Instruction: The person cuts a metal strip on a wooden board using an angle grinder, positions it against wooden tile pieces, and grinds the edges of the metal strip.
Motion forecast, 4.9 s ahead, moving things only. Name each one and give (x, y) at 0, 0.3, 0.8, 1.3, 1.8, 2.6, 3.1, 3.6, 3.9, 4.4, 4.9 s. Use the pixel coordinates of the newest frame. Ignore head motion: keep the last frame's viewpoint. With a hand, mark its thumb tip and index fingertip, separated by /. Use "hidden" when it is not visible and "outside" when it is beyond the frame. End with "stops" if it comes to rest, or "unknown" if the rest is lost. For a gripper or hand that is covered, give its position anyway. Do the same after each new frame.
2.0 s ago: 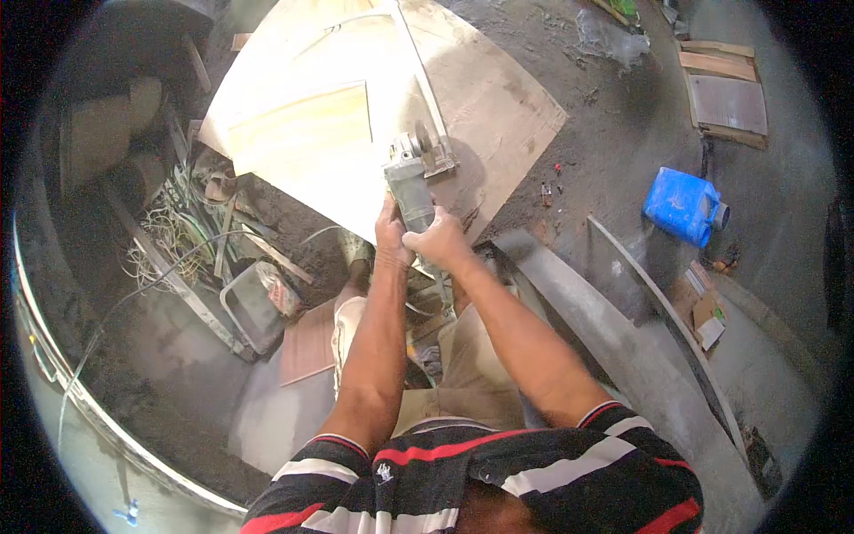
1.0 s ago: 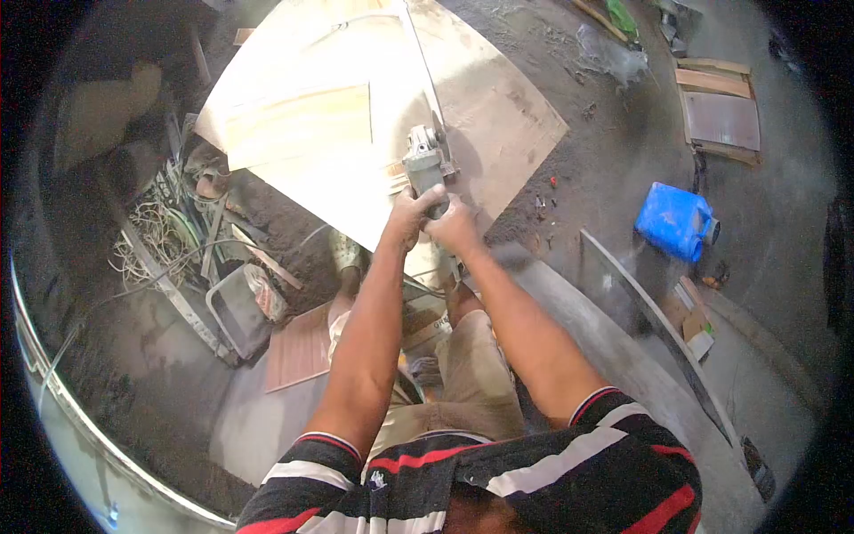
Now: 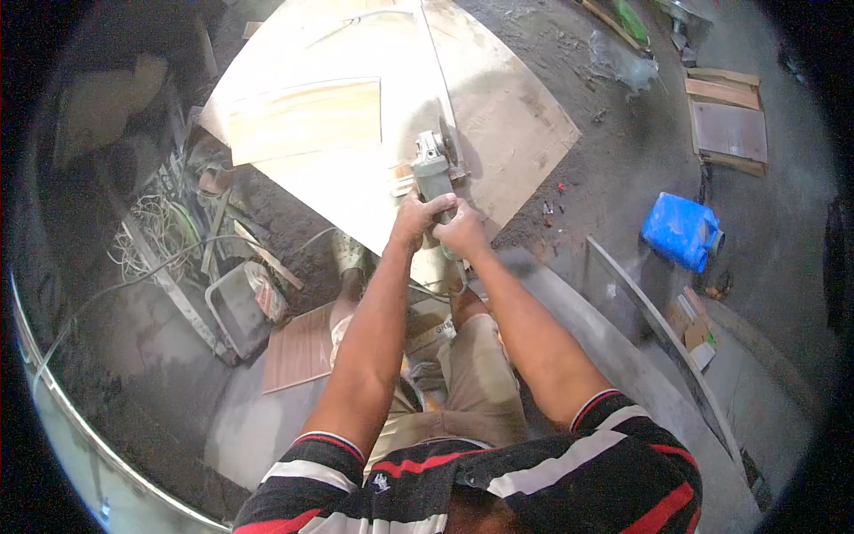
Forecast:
grey angle grinder: (434, 175) (434, 176) (434, 179) (434, 181) (435, 183) (434, 178) (455, 153) (522, 144) (535, 146) (523, 133) (516, 123)
pencil: (332, 32) (332, 32) (332, 32) (332, 32) (332, 32) (332, 32) (332, 32) (332, 32) (332, 32) (331, 29) (296, 64)
left hand: (451, 196)/(440, 186) (451, 199)/(443, 194) (452, 200)/(441, 199) (453, 203)/(438, 196) (453, 204)/(440, 198) (453, 202)/(445, 195) (428, 179)/(420, 169) (417, 111)/(403, 115) (385, 70)/(368, 50) (358, 46)/(352, 24) (398, 99)/(394, 72)
right hand: (432, 223)/(449, 203) (434, 224)/(450, 207) (430, 225)/(449, 207) (433, 227)/(449, 210) (435, 229)/(452, 213) (437, 229)/(451, 212) (450, 202)/(469, 180) (491, 182)/(506, 173) (510, 181)/(522, 173) (498, 168)/(508, 162) (490, 156)/(507, 145)

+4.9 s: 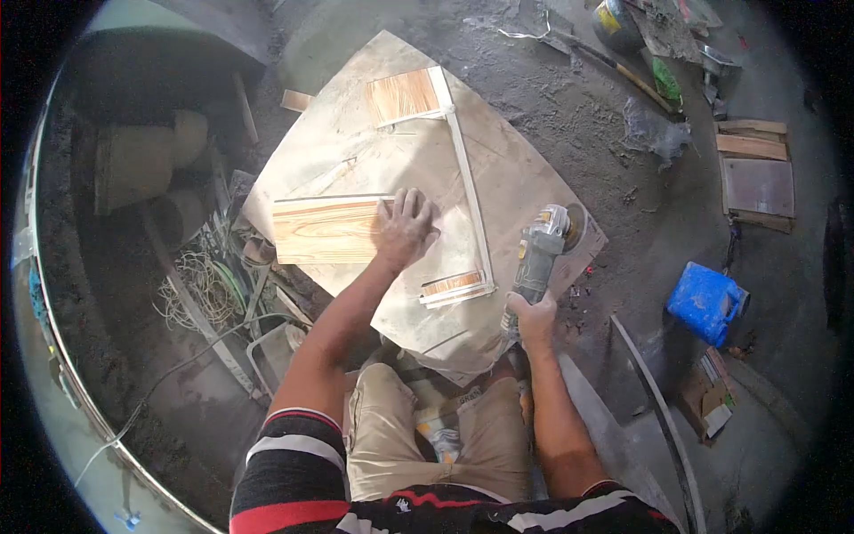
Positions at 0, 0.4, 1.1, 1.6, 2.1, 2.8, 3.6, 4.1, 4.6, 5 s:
grey angle grinder: (539, 259) (540, 265) (562, 272) (558, 278) (563, 290) (574, 300) (574, 295) (573, 295) (576, 299) (576, 302)
U-shaped strip with wood-grain tile ends: (466, 170) (466, 170) (459, 171) (424, 175) (373, 190) (420, 211) (431, 208) (430, 199) (419, 196) (414, 196)
rectangular wood-grain tile: (336, 230) (320, 231) stops
left hand: (431, 228)/(427, 201) (400, 223)/(396, 203) (480, 184)/(471, 183) (443, 178)/(430, 177) (379, 187)/(382, 191) (415, 207)/(417, 204) (428, 198)/(425, 194) (426, 188)/(427, 187) (421, 190)/(426, 193) (425, 194)/(427, 204)
right hand: (511, 295)/(529, 278) (510, 304)/(526, 289) (533, 308)/(544, 296) (530, 315)/(540, 303) (532, 329)/(542, 317) (544, 336)/(552, 327) (544, 328)/(552, 322) (545, 326)/(553, 317) (549, 328)/(556, 323) (549, 331)/(555, 325)

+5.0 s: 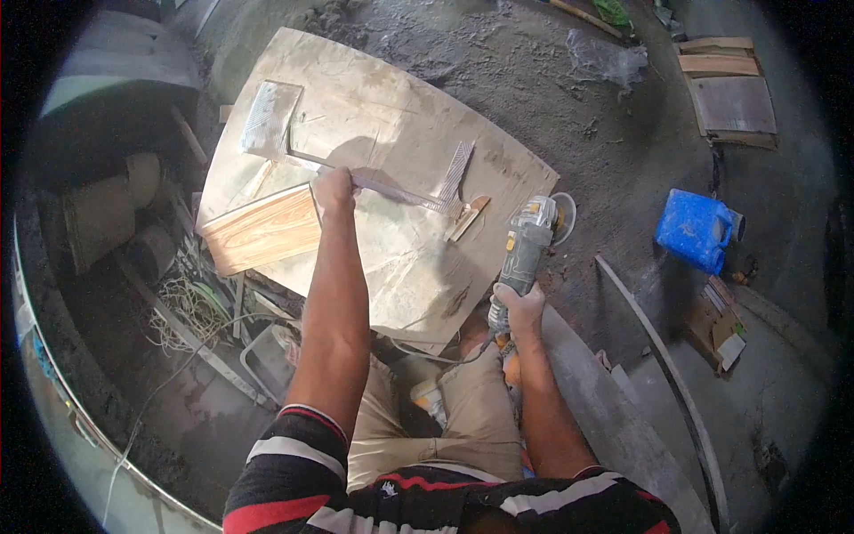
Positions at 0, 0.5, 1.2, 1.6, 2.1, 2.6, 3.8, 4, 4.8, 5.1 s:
U-shaped strip with wood-grain tile ends: (347, 175) (342, 174) (333, 174) (333, 174) (324, 168) (317, 142) (376, 88) (383, 87) (390, 82) (391, 84)
left hand: (346, 171)/(352, 180) (337, 165)/(343, 175) (340, 177)/(338, 183) (338, 169)/(334, 176) (321, 152)/(318, 151) (332, 128)/(320, 133) (383, 77)/(373, 82) (388, 76)/(377, 78) (396, 71)/(388, 74) (398, 73)/(391, 77)

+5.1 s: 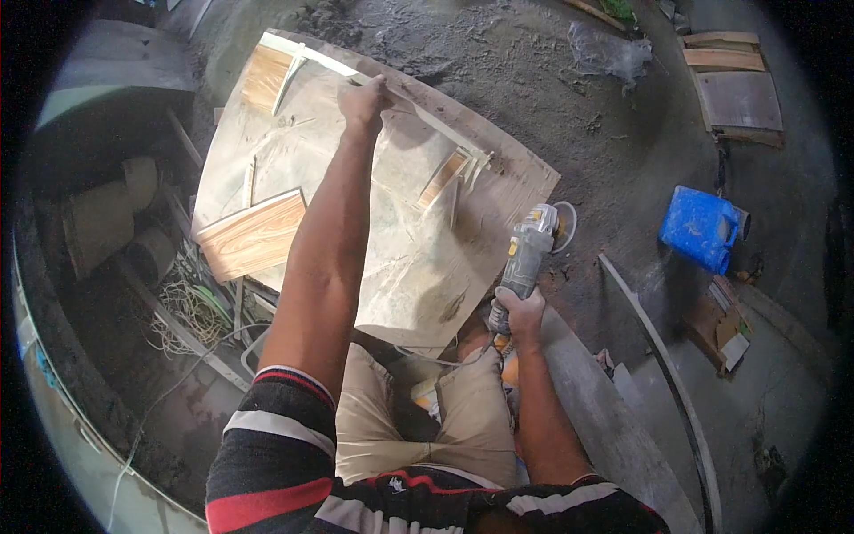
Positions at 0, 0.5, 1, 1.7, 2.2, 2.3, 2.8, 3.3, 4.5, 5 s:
grey angle grinder: (527, 256) (525, 254) (524, 259) (518, 270) (521, 271) (519, 270) (505, 270) (497, 265) (465, 254) (481, 257)
U-shaped strip with wood-grain tile ends: (378, 85) (375, 94) (319, 130) (306, 203) (338, 175) (339, 173) (345, 164) (344, 165) (344, 165) (355, 152)
pencil: (251, 180) (251, 180) (251, 180) (251, 180) (251, 180) (251, 180) (251, 180) (234, 191) (214, 206) (214, 206)
left hand: (385, 73)/(378, 78) (387, 83)/(376, 87) (334, 124)/(326, 119) (314, 197)/(316, 187) (346, 173)/(350, 167) (349, 169)/(352, 164) (350, 160)/(357, 158) (253, 176)/(228, 168) (308, 191)/(309, 170) (352, 163)/(360, 144)
right hand: (499, 289)/(508, 287) (499, 286)/(509, 280) (498, 289)/(509, 284) (492, 303)/(502, 293) (497, 302)/(505, 294) (494, 302)/(502, 293) (480, 304)/(491, 297) (472, 300)/(484, 290) (445, 294)/(454, 283) (454, 295)/(468, 284)

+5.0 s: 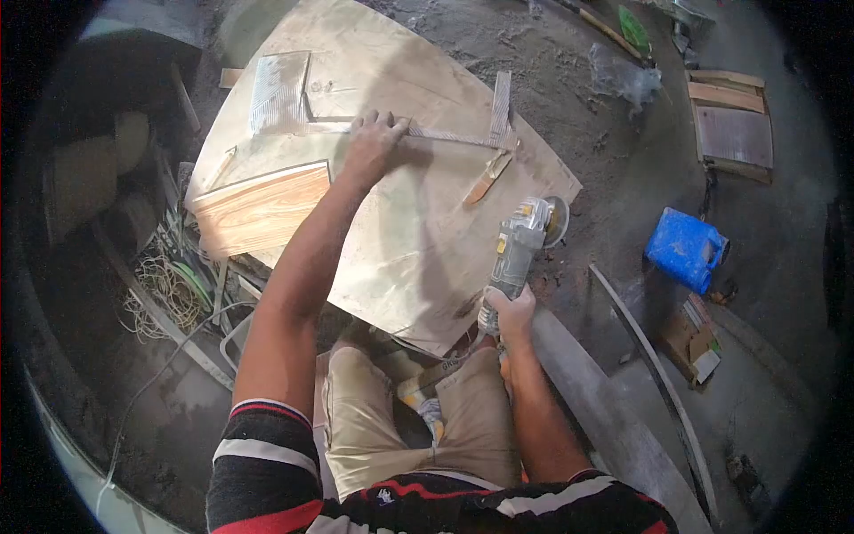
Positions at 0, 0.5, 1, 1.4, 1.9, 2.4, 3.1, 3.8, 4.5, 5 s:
grey angle grinder: (516, 254) (517, 251) (442, 216) (320, 178) (279, 160) (278, 159) (281, 161) (279, 165) (457, 227) (521, 246)
U-shaped strip with wood-grain tile ends: (399, 131) (396, 132) (370, 134) (384, 145) (370, 147) (370, 147) (370, 147) (370, 147) (392, 143) (403, 142)
left hand: (396, 141)/(408, 123) (404, 148)/(409, 125) (265, 145)/(249, 129) (264, 152)/(252, 144) (284, 188)/(286, 171) (283, 185)/(284, 172) (287, 188)/(287, 177) (284, 195)/(283, 183) (383, 159)/(388, 143) (387, 153)/(399, 141)
right hand: (488, 290)/(500, 280) (489, 289)/(500, 279) (422, 266)/(439, 247) (301, 230)/(324, 210) (270, 212)/(297, 193) (274, 206)/(295, 191) (274, 209)/(297, 194) (276, 214)/(295, 201) (416, 269)/(439, 257) (479, 278)/(496, 268)

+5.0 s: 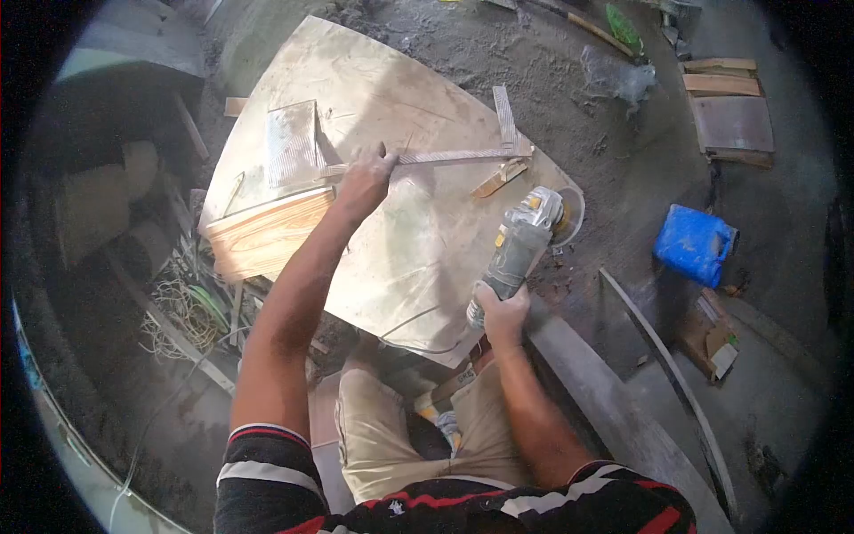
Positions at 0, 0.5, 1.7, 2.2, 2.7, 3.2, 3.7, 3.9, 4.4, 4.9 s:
grey angle grinder: (519, 250) (524, 254) (535, 260) (534, 258) (536, 257) (527, 255) (507, 250) (509, 246) (475, 244) (462, 251)
U-shaped strip with wood-grain tile ends: (399, 159) (379, 130) (352, 155) (311, 136) (309, 150) (316, 148) (321, 143) (313, 148) (320, 158) (322, 158)
left hand: (384, 170)/(395, 157) (362, 139)/(373, 130) (341, 159)/(348, 156) (307, 156)/(315, 153) (312, 154)/(311, 147) (319, 152)/(322, 148) (325, 146)/(317, 149) (327, 154)/(318, 156) (345, 205)/(338, 205) (378, 236)/(368, 232)
right hand: (479, 284)/(496, 273) (481, 289)/(498, 273) (491, 296)/(507, 284) (490, 302)/(507, 287) (497, 303)/(511, 283) (494, 301)/(509, 282) (477, 300)/(497, 283) (480, 297)/(500, 278) (456, 298)/(473, 275) (445, 304)/(462, 278)

